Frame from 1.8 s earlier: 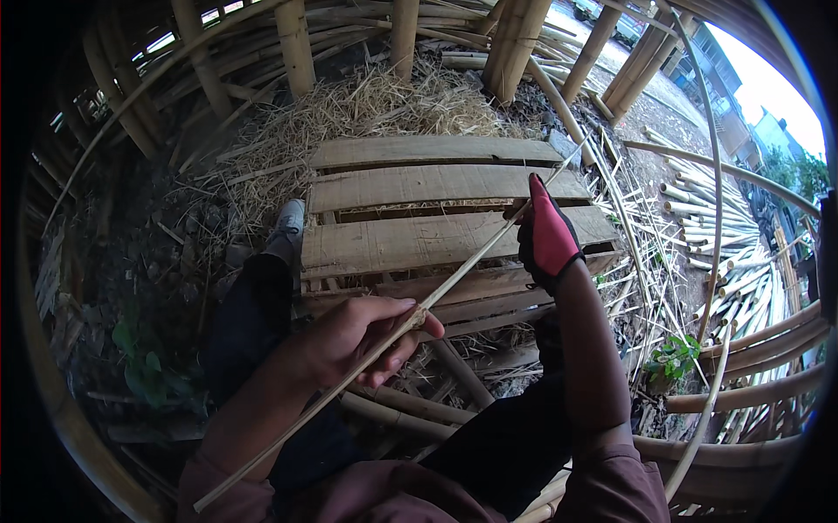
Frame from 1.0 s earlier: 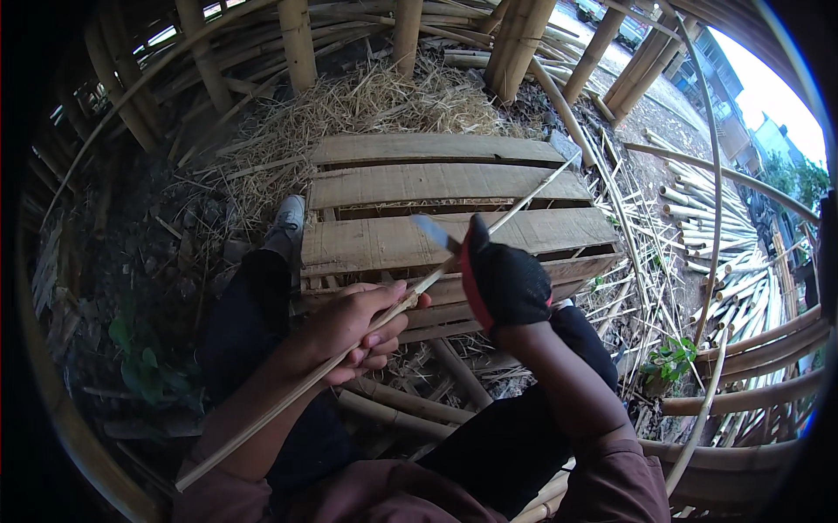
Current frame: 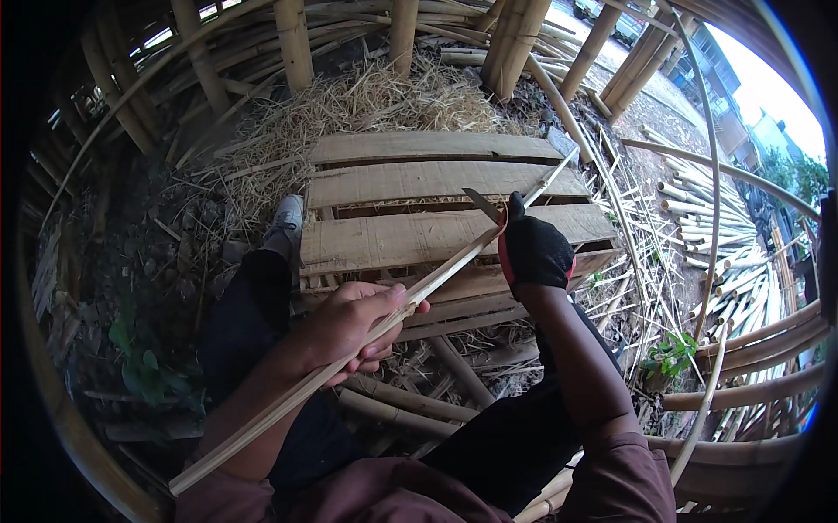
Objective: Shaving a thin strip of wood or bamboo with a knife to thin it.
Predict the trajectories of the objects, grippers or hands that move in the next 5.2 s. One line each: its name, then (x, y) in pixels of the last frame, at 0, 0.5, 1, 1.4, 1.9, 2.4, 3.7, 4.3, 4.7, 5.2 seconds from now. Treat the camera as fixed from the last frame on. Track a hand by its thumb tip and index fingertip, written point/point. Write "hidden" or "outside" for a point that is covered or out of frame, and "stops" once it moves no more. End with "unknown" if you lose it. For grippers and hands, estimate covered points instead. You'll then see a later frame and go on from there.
knife with steel blade: (492, 212) (480, 224) (500, 206) (486, 218) (493, 213) (475, 221) (473, 224) (491, 216) (436, 250) (503, 212)
right hand: (512, 203)/(519, 236) (498, 222)/(509, 236) (515, 193)/(520, 227) (504, 209)/(510, 251) (521, 193)/(523, 234) (510, 200)/(512, 239) (506, 204)/(511, 242) (518, 201)/(520, 241) (481, 220)/(489, 260) (520, 196)/(524, 231)

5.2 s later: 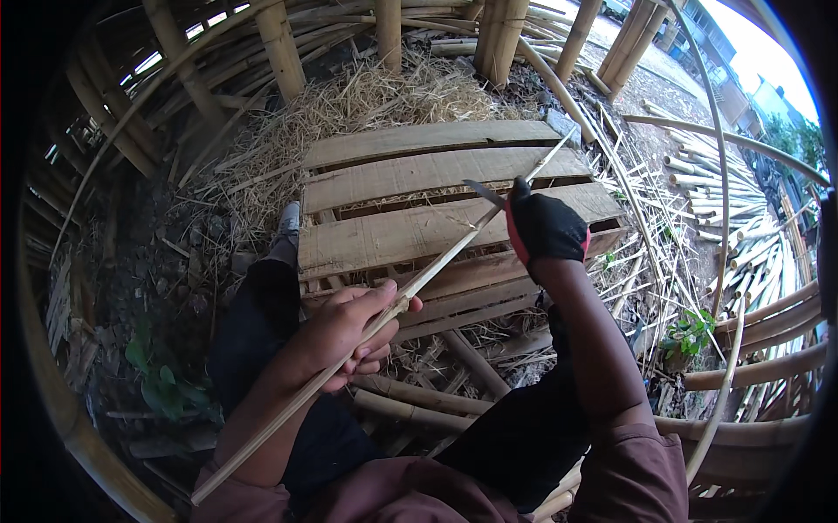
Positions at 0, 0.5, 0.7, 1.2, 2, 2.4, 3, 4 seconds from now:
knife with steel blade: (496, 200) (469, 217) (506, 196) (475, 207) (461, 223) (494, 206) (457, 223) (501, 193)
right hand: (512, 181)/(521, 217) (500, 194)/(509, 231) (509, 186)/(518, 224) (507, 188)/(517, 224) (496, 205)/(510, 232) (512, 185)/(522, 217) (493, 198)/(507, 237) (515, 170)/(523, 206)

